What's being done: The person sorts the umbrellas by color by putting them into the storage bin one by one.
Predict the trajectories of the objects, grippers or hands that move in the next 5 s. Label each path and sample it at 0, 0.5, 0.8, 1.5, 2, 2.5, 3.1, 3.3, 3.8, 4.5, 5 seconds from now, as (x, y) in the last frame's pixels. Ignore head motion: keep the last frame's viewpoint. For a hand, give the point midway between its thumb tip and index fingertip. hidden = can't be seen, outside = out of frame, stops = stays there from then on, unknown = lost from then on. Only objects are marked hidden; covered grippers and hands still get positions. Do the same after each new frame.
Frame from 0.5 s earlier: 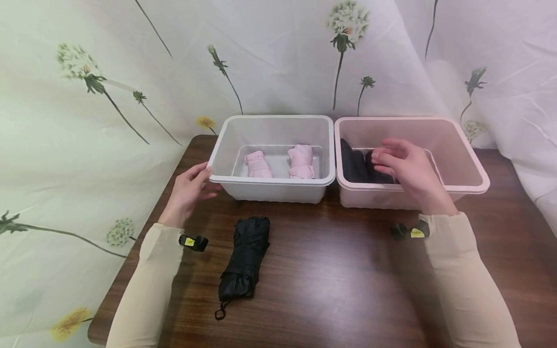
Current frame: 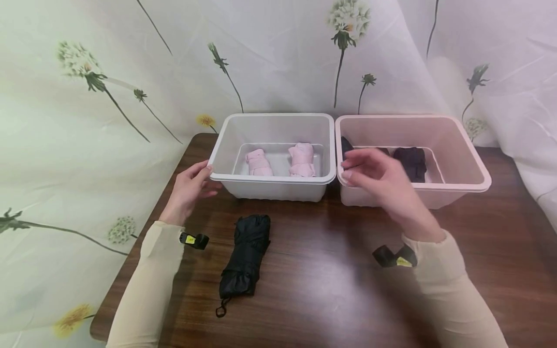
loosely folded black umbrella: (246, 255) (246, 255) (245, 256) (251, 259) (261, 263) (266, 266) (272, 264) (272, 259) (278, 244) (323, 184) (386, 143)
right hand: (331, 167) (261, 241) (242, 257) (241, 254) (253, 257) (257, 262) (262, 261) (264, 257) (267, 242) (304, 205) (355, 161)

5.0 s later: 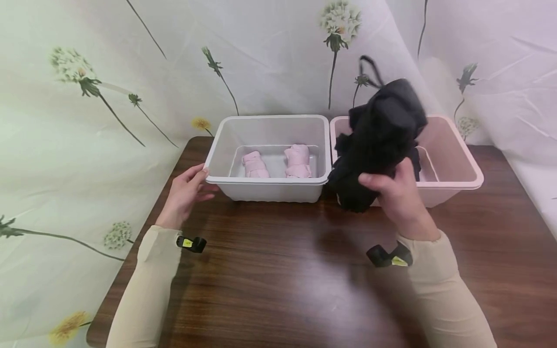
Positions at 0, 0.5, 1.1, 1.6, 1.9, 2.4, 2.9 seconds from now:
loosely folded black umbrella: (378, 143) (417, 132) (421, 133) (412, 137) (405, 139) (399, 142) (375, 161)
right hand: (348, 161) (396, 128) (412, 116) (392, 130) (391, 133) (385, 136) (385, 145)

